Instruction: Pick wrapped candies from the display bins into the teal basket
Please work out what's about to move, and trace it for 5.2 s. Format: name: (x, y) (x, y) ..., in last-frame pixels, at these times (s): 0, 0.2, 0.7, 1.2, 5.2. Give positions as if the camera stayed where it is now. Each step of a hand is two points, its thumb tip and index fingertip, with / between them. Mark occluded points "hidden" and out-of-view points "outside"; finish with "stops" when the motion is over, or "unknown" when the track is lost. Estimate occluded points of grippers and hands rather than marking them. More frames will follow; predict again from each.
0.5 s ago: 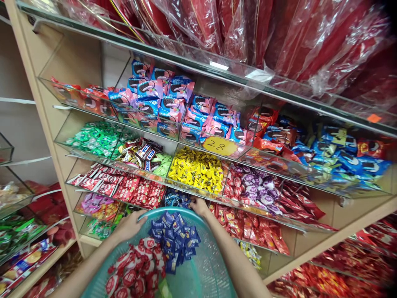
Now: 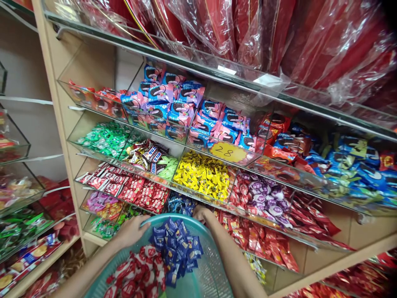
teal plastic basket: (164, 272) (164, 273) (161, 274) (164, 278) (154, 282)
left hand: (150, 222)/(151, 217) (147, 225)/(149, 220) (144, 225)/(146, 220) (148, 222)/(150, 217) (157, 226)/(145, 234)
right hand: (192, 223)/(193, 221) (192, 224)/(192, 221) (190, 217)/(192, 217) (198, 216)/(197, 213) (182, 215)/(187, 208)

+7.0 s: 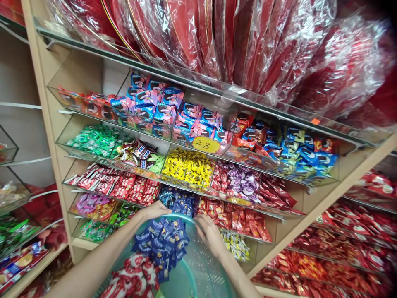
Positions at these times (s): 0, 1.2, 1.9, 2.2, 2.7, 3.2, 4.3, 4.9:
teal plastic basket: (169, 270) (148, 264) (156, 273) (156, 272) (155, 272) (153, 276) (154, 278) (157, 267)
blue wrapped candy: hidden hidden hidden (181, 202) (168, 245) (160, 258) (161, 261) hidden
left hand: (173, 213)/(162, 218) (155, 213)/(145, 222) (163, 212)/(154, 220) (163, 210)/(154, 218) (162, 208)/(154, 215) (160, 210)/(152, 217) (159, 211)/(150, 219) (155, 212)/(144, 220)
right hand: (197, 225)/(192, 221) (172, 211)/(177, 208) unknown

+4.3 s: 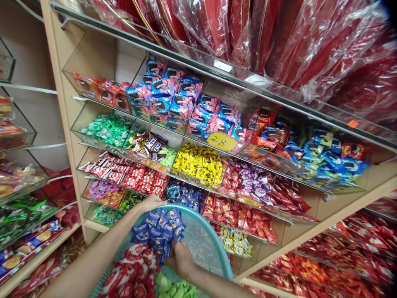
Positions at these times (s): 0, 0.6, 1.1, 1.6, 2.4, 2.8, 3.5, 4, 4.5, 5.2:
teal plastic basket: (163, 265) (165, 256) (162, 257) (162, 263) (161, 274) (161, 274) (164, 265) (159, 266) (157, 269) (159, 270)
blue wrapped candy: hidden hidden hidden (191, 200) (176, 241) (173, 245) hidden hidden hidden hidden
blue wrapped candy: hidden hidden hidden hidden hidden hidden hidden hidden (189, 201) (179, 215)
left hand: (168, 203)/(159, 210) (164, 204)/(153, 210) (162, 205)/(150, 211) (162, 204)/(152, 212) (166, 204)/(156, 210) (166, 205)/(156, 211) (166, 206)/(155, 212) (159, 207)/(148, 215) (159, 206)/(153, 214) (161, 205)/(152, 212)
right hand: (168, 264)/(170, 254) (186, 207)/(188, 211) (192, 206)/(191, 201) (194, 201)/(194, 197) (183, 251)/(174, 237) (178, 258)/(172, 238) (182, 222)/(184, 216) (189, 208)/(191, 199) (189, 210)/(192, 198) (184, 215)/(185, 218)

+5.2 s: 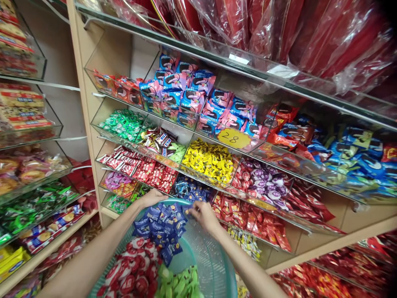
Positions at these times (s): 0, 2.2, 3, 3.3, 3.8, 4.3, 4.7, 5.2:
teal plastic basket: (165, 260) (171, 234) (179, 232) (180, 231) (183, 231) (182, 234) (178, 243) (175, 245)
yellow wrapped candy: hidden hidden hidden hidden hidden (222, 162) (217, 175) (182, 223)
left hand: (169, 198)/(160, 205) (165, 189)/(162, 195) (154, 195)/(149, 201) (188, 187)/(186, 189) (191, 191)/(180, 195) stops

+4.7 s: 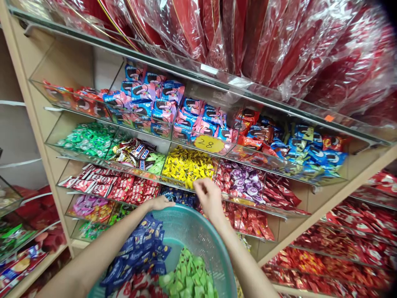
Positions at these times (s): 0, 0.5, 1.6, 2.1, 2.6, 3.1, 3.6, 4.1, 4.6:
teal plastic basket: (166, 265) (163, 268) (168, 262) (167, 267) (165, 273) (165, 272) (169, 256) (167, 264) (167, 270)
yellow wrapped candy: (197, 185) (170, 239) stops
yellow wrapped candy: hidden hidden (191, 176) (199, 175) (178, 245) (176, 240) stops
yellow wrapped candy: hidden hidden hidden hidden hidden hidden hidden (191, 174) (189, 182)
right hand: (196, 186)/(193, 188) (174, 232)/(175, 236) (189, 180)/(193, 181) (200, 174)/(202, 178) (177, 243)/(181, 243) (180, 234)/(179, 237) (195, 186)/(197, 187) (192, 176)/(192, 177) (191, 183)/(190, 185)

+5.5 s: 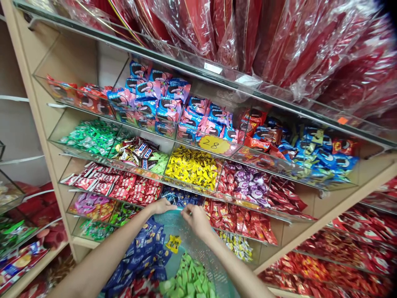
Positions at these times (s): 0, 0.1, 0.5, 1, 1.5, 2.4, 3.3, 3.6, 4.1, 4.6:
yellow wrapped candy: hidden hidden (187, 174) (197, 173) (184, 246) (184, 245) (184, 245) hidden hidden hidden
yellow wrapped candy: hidden hidden hidden hidden hidden (190, 175) (174, 204) (177, 235) (175, 240) (175, 240)
right hand: (183, 213)/(184, 217) (186, 196)/(186, 202) (186, 175)/(188, 178) (190, 172)/(190, 176) (190, 243)/(188, 244) (189, 174)/(191, 177) (182, 208)/(182, 210) (182, 235)/(182, 236) (178, 228)/(180, 233) (200, 186)/(198, 186)

